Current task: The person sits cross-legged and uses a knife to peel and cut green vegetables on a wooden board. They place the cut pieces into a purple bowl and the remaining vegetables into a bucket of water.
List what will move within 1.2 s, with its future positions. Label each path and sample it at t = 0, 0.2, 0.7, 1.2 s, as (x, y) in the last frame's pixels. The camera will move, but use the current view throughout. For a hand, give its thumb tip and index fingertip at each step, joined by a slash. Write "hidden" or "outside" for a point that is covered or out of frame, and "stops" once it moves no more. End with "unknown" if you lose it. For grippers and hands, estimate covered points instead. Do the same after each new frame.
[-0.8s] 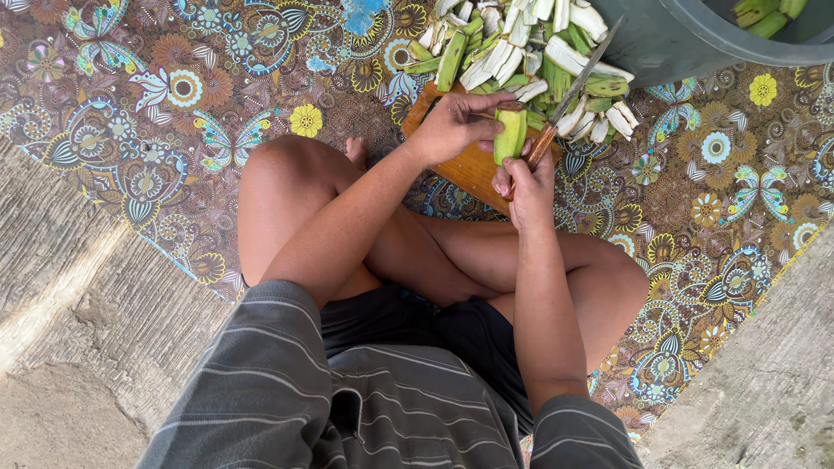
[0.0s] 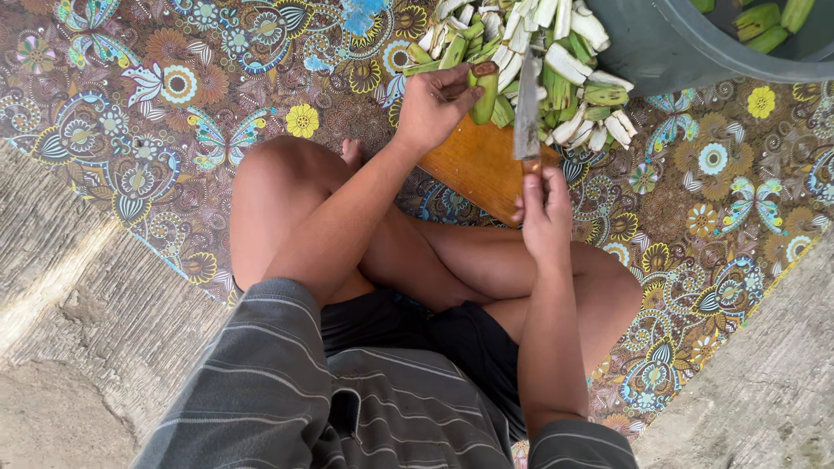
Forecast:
knife with wooden handle: (528, 133) (519, 139) (509, 150) (506, 148)
right hand: (535, 177)/(525, 175) (522, 180)/(523, 172) (518, 183)/(506, 177) (517, 182)/(503, 179)

